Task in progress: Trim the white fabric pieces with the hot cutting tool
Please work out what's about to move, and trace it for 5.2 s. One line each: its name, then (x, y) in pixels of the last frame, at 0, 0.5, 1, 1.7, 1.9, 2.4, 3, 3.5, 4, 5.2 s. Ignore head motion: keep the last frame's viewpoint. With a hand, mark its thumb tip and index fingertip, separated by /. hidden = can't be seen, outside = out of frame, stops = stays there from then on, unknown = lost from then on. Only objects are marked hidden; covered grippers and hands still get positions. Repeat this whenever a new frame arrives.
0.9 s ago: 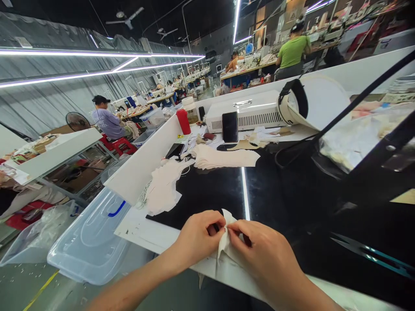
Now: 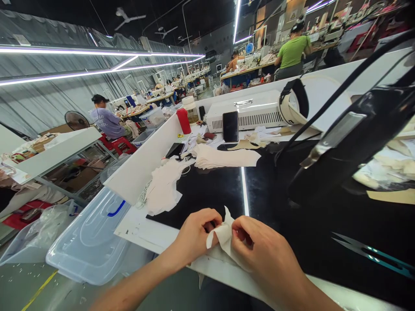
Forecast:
white fabric piece: (223, 235) (224, 235) (236, 242) (252, 247) (255, 244) (261, 245) (259, 241) (256, 240) (258, 241) (261, 246)
left hand: (223, 234)/(218, 233) (220, 234)/(219, 231) (224, 236)/(219, 220) (218, 224)/(221, 212) (219, 211)/(222, 202) (247, 223)/(249, 222) (254, 226)/(249, 215) (255, 227)/(250, 211) (259, 224)/(250, 210) (261, 230)/(251, 213)
right hand: (240, 231)/(239, 243) (239, 231)/(240, 242) (240, 218)/(228, 214) (240, 218)/(245, 228) (248, 212)/(254, 225) (265, 205)/(268, 215) (268, 215)/(263, 213) (268, 216)/(260, 209) (275, 224)/(267, 213) unknown

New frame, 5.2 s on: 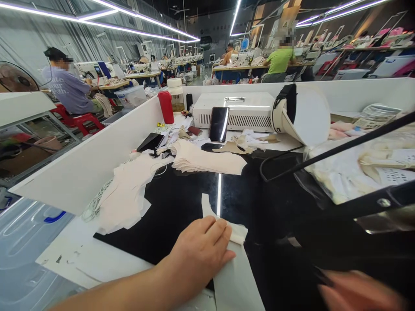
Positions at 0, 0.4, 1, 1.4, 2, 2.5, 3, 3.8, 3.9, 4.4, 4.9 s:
black hot cutting tool: (370, 229) (378, 205) (338, 185) (337, 183) (334, 182) (327, 184) (319, 181) (323, 185) (323, 185) (323, 182) (308, 173)
white fabric piece: (236, 272) (236, 278) (235, 276) (233, 273) (234, 271) (232, 270) (231, 270) (227, 266) stops
left hand: (238, 253)/(229, 229) (244, 253)/(237, 230) (235, 242)/(231, 238) (232, 240)/(234, 225) (237, 250)/(230, 231) (232, 242)/(229, 226) (229, 241)/(229, 228) (224, 243)/(222, 226) stops

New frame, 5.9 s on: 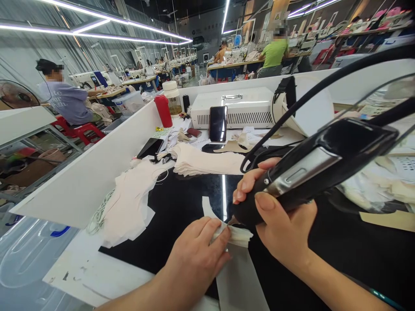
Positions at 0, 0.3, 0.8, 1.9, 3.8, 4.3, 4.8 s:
black hot cutting tool: (311, 171) (304, 167) (314, 169) (305, 167) (331, 155) stops
white fabric piece: (237, 273) (237, 272) (238, 272) (239, 273) (236, 291) (229, 302) (221, 292)
left hand: (230, 247)/(230, 229) (227, 244)/(228, 228) (229, 244)/(229, 229) (229, 245)/(231, 230) (241, 296)/(220, 253) (221, 242)/(200, 241) (217, 232)/(199, 235)
right hand: (252, 187)/(261, 168) (247, 182)/(257, 167) (250, 185)/(262, 168) (245, 183)/(257, 166) (241, 259)/(230, 260) unknown

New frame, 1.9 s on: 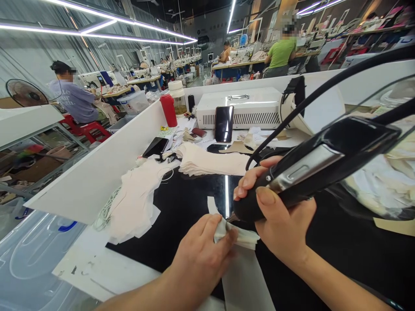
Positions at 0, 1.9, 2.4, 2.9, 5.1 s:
black hot cutting tool: (313, 168) (340, 158) stops
white fabric piece: (243, 273) (238, 283) (231, 289) (225, 282) (212, 228)
left hand: (233, 245)/(235, 230) (245, 294)/(224, 252) (227, 240)/(204, 239) (222, 231)/(204, 233) (194, 194)/(178, 206)
right hand: (252, 183)/(264, 167) (246, 257)/(234, 259) unknown

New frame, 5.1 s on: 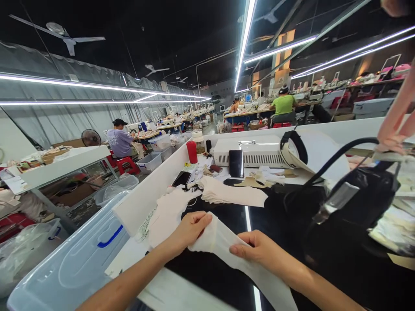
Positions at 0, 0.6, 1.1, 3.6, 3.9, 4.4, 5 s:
black hot cutting tool: (353, 203) (353, 203) (353, 203) (353, 203) (353, 203) (353, 203) outside
white fabric piece: (233, 251) (226, 192) (229, 193) stops
white fabric piece: hidden hidden hidden (236, 220) (236, 256) (248, 269) (259, 280)
left hand: (218, 212)/(203, 227) (210, 183)/(211, 186) (196, 191)/(206, 188) (219, 222)/(218, 231) (218, 267)/(207, 270) (252, 272)/(255, 280) (257, 264)/(257, 269)

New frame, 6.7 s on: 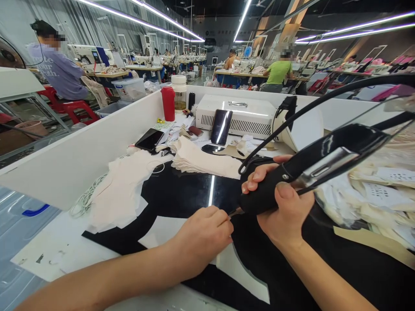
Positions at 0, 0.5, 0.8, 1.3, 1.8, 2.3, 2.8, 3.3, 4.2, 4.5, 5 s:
white fabric piece: (219, 256) (223, 260) (224, 262) (180, 235) (179, 235) (179, 236) (176, 232) (181, 226) stops
left hand: (230, 235)/(223, 238) (224, 235)/(223, 244) (223, 233)/(223, 243) (224, 236)/(228, 233) (227, 233)/(230, 232) (226, 234)/(230, 230) (218, 228)/(224, 227) (239, 248)/(237, 249) (237, 258)/(239, 267) (240, 260)/(242, 269) (241, 265)/(243, 270)
right hand: (275, 179)/(276, 163) (275, 179)/(276, 165) (273, 178)/(276, 164) (279, 177)/(281, 163) (270, 177)/(276, 166) (270, 179)/(272, 166) (285, 183)/(288, 163) (396, 266)/(369, 217) (409, 295)/(375, 233) (397, 291)/(363, 230) (389, 281)/(369, 235)

